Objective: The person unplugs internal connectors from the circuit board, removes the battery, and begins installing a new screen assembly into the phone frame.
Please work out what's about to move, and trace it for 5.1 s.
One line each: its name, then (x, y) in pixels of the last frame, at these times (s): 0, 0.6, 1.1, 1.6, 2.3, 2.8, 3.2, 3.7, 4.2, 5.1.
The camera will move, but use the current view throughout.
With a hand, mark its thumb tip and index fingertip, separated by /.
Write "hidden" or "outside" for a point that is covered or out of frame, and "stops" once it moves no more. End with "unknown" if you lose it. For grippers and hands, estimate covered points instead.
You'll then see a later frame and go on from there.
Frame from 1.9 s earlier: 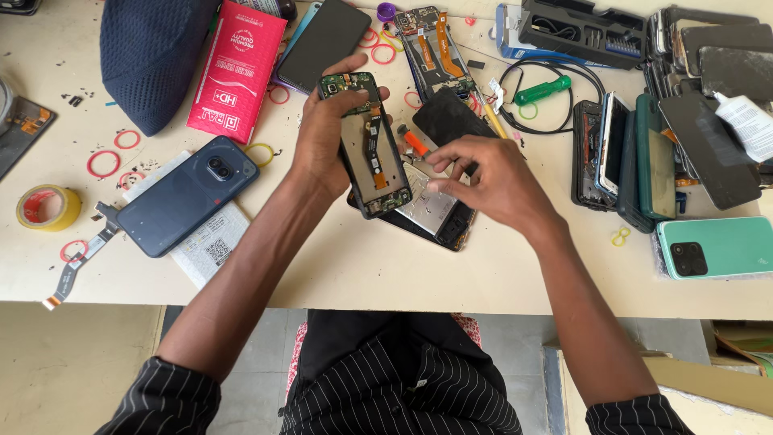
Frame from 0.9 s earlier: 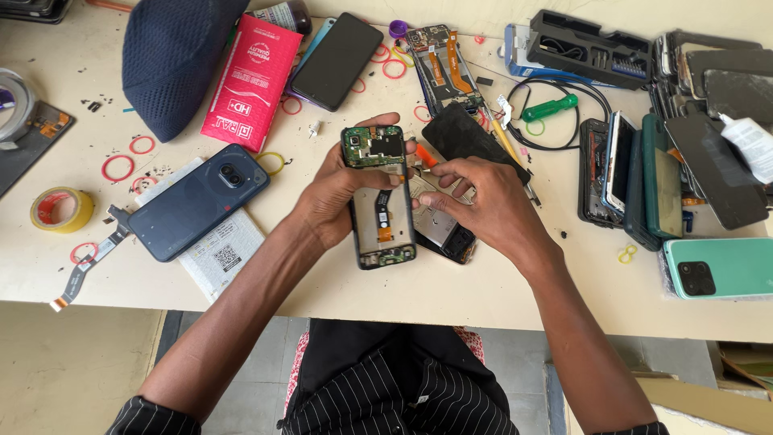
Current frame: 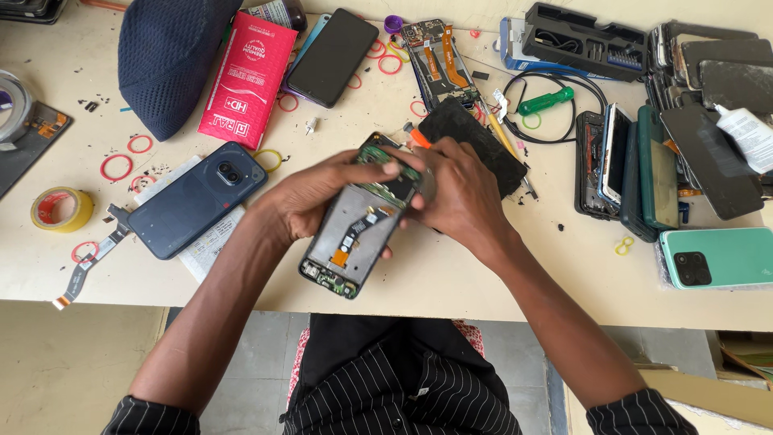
open phone frame with green circuit board: (360, 217) (380, 206) (408, 191) (428, 211) (416, 226) stops
silver phone battery: (402, 161) (378, 118) (386, 137) (386, 137) (386, 137) (386, 137) (386, 137) hidden hidden hidden
black phone back housing: (397, 173) (359, 116) (371, 147) stops
dark blue smartphone: (197, 199) (197, 199) (197, 199) (197, 199) (168, 221) (211, 189) (214, 140) (221, 144) stops
white and yellow LCD packet: (208, 248) (208, 248) (208, 248) (208, 248) (208, 248) (238, 246) (286, 231) (401, 142) (449, 174) (422, 161)
old black phone screen: (475, 143) (464, 122) (457, 111) stops
small orange screwdriver: (419, 138) (397, 95) (403, 106) (403, 106) (403, 106) (403, 106) (403, 106) (403, 106) (403, 106) hidden
left hand: (391, 172)/(406, 169) (395, 132)/(416, 134) (378, 147)/(376, 136) (411, 180)/(425, 168) (281, 203)/(252, 147) (250, 184)/(217, 135) (264, 150)/(245, 114) (338, 69)/(378, 81) (410, 153)/(422, 135) (372, 104)/(397, 121)
right hand: (409, 221)/(414, 155) (418, 136)/(402, 110) (407, 250)/(423, 153) (427, 243)/(427, 171) (341, 238)/(338, 203) (258, 303)/(267, 257) (305, 274)/(314, 193) (420, 157)/(420, 116) (467, 148)/(471, 115) (460, 197)/(444, 169)

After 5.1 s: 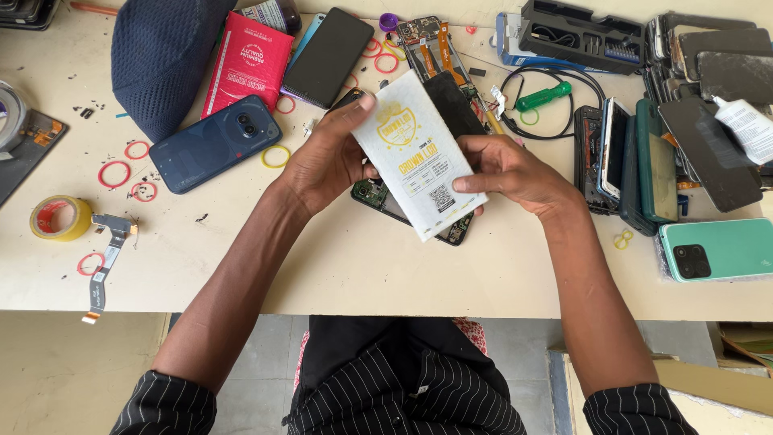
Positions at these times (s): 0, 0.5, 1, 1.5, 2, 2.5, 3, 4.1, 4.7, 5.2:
white and yellow LCD packet: (418, 153) (416, 127) (391, 148) (399, 154) (399, 158) (410, 104) (371, 127) (300, 97) (280, 102) (283, 124)
new screen assembly with orange flex cable: hidden hidden hidden hidden hidden hidden hidden (410, 158) (434, 155) (434, 162)
left hand: (367, 97)/(391, 114) (389, 123)/(357, 84) (355, 99)/(426, 110) (360, 105)/(434, 117) (377, 116)/(440, 131) (291, 74)/(387, 86) (423, 183)/(363, 61) (286, 88)/(288, 25) (295, 90)/(233, 16) (421, 142)/(425, 128)
right hand: (457, 188)/(440, 161) (434, 173)/(426, 140) (436, 171)/(422, 138) (463, 130)/(452, 124) (465, 125)/(457, 116) (466, 128)/(458, 113) (442, 162)/(425, 144) (432, 185)/(421, 169) (485, 112)/(474, 132) (489, 107)/(471, 129)

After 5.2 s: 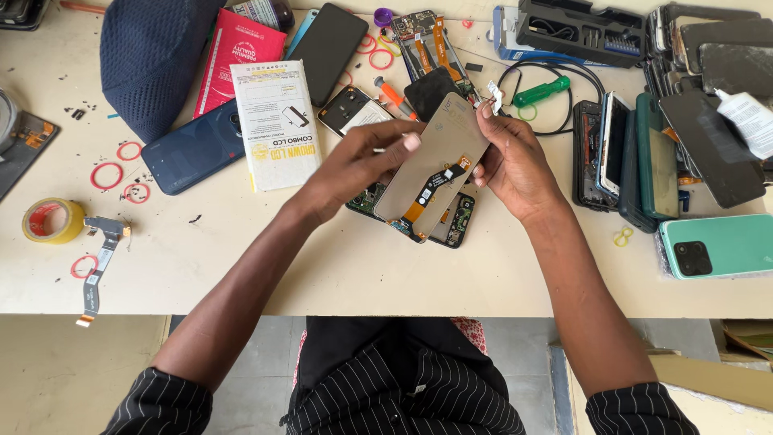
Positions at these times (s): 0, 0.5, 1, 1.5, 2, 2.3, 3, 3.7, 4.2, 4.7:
new screen assembly with orange flex cable: (432, 163) (440, 145) (424, 130) (382, 99) (376, 99) (372, 103) (420, 122) (484, 155) (433, 200) (468, 186)
left hand: (419, 144)/(423, 129) (411, 201)/(436, 119) (401, 211)/(409, 101) (401, 178)/(376, 77) (399, 174)/(381, 85) (398, 175)/(380, 88) (417, 186)/(427, 112) (421, 174)/(436, 131) (412, 177)/(422, 149) (394, 212)/(402, 102)
right hand: (488, 107)/(470, 130) (528, 91)/(471, 122) (453, 142)/(454, 131) (423, 186)/(423, 168) (410, 187)/(413, 175) (410, 188)/(412, 177) (443, 138)/(448, 118) (517, 142)/(501, 120) (470, 192)/(459, 133) (461, 207)/(438, 124)

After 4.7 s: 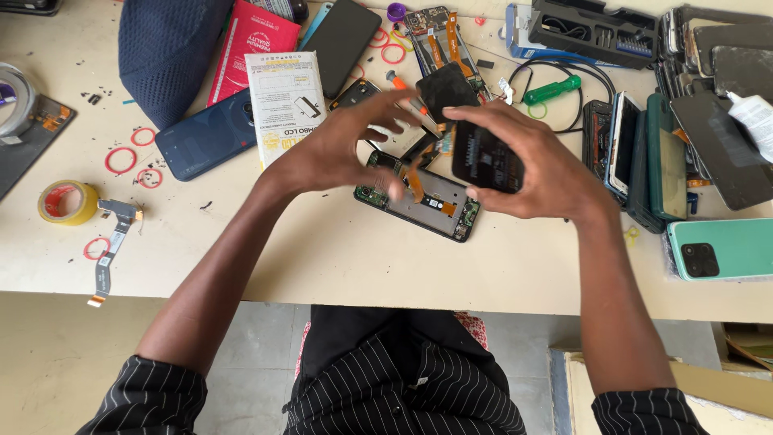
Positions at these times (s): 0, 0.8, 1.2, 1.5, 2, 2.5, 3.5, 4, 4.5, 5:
open phone frame with green circuit board: (417, 197) (385, 193) (383, 195) (382, 197) stops
silver phone battery: (399, 135) (399, 135) (399, 135) (399, 135) (399, 135) (382, 116) (428, 96) (435, 93) (396, 196) (388, 194)
new screen assembly with orange flex cable: (487, 156) (445, 157) (458, 168) (475, 174) (474, 179) (505, 176) stops
left hand: (401, 202)/(412, 92) (367, 234)/(376, 154) (377, 219)/(387, 168) (384, 193)/(384, 171) (380, 165)/(387, 155) (376, 160)/(375, 150) (392, 203)/(395, 168) (396, 169)/(401, 149) (393, 161)/(391, 146) (386, 157)/(389, 153)
right hand: (469, 199)/(448, 114) (443, 193)/(411, 117) (468, 205)/(422, 137) (477, 213)/(438, 147) (456, 188)/(440, 139) (388, 147)/(401, 109) (444, 92)/(426, 81) (475, 78)/(428, 71) (408, 232)/(392, 189) (393, 232)/(382, 189)

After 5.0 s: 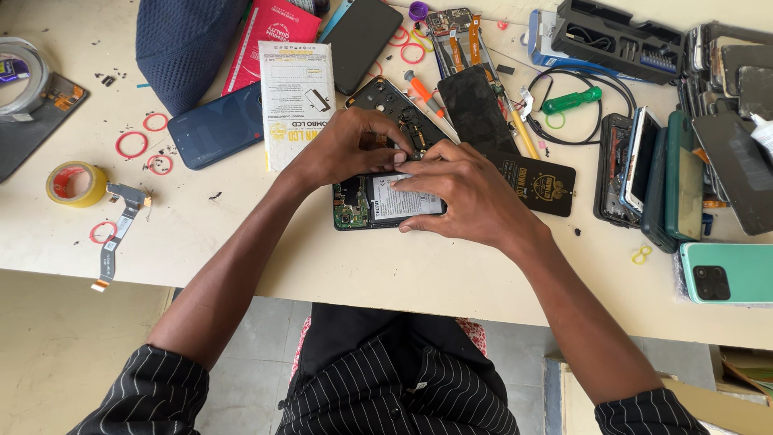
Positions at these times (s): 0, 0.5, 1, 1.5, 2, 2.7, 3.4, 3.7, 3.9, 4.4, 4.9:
open phone frame with green circuit board: (393, 201) (394, 202) (408, 195) (408, 196) (412, 196) (412, 196) (411, 197) (411, 198) (408, 199) (415, 202) (410, 205)
silver phone battery: (406, 197) (405, 199) (420, 195) (416, 196) (422, 195) (422, 195) (422, 195) (420, 197) (413, 199) (425, 202) (413, 211)
new screen assembly with orange flex cable: (529, 184) (529, 184) (529, 184) (529, 184) (529, 184) (529, 184) (511, 189) (516, 191) (513, 190) (522, 207) (531, 210)
left hand: (403, 159)/(407, 154) (402, 163)/(408, 150) (385, 171)/(407, 142) (381, 186)/(408, 146) (381, 136)/(383, 104) (407, 130)/(408, 124) (404, 227)/(420, 160) (390, 231)/(422, 171) (380, 230)/(423, 167) (394, 235)/(428, 174) (385, 184)/(402, 174)
right hand: (407, 234)/(398, 190) (406, 235)/(402, 199) (412, 206)/(407, 184) (401, 207)/(386, 174) (423, 152)/(426, 133) (419, 153)/(437, 117) (454, 132)/(458, 114) (481, 135)/(487, 119) (483, 142)/(488, 124) (498, 178)/(501, 153) (420, 204)/(409, 185)

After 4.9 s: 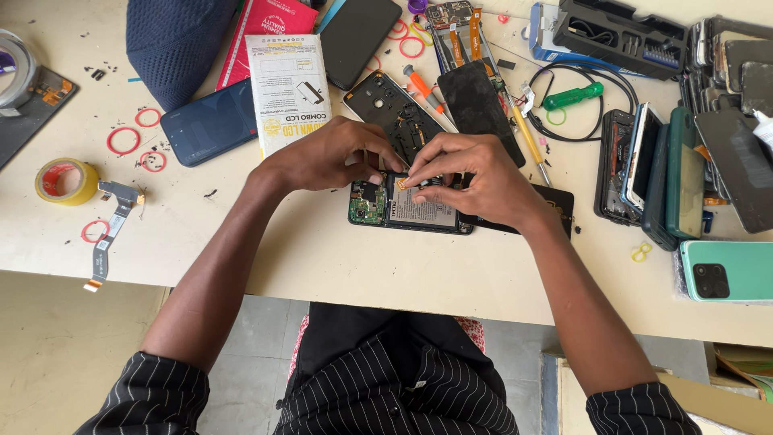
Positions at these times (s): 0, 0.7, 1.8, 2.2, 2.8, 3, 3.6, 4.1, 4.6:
left hand: (383, 182)/(400, 171) (389, 183)/(392, 171) (367, 168)/(382, 164) (378, 166)/(384, 143) (386, 174)/(386, 153) stops
right hand: (419, 202)/(407, 183) (396, 203)/(389, 190) (396, 199)/(390, 185) (400, 193)/(391, 181) (398, 195)/(390, 183) (398, 193)/(391, 184) stops

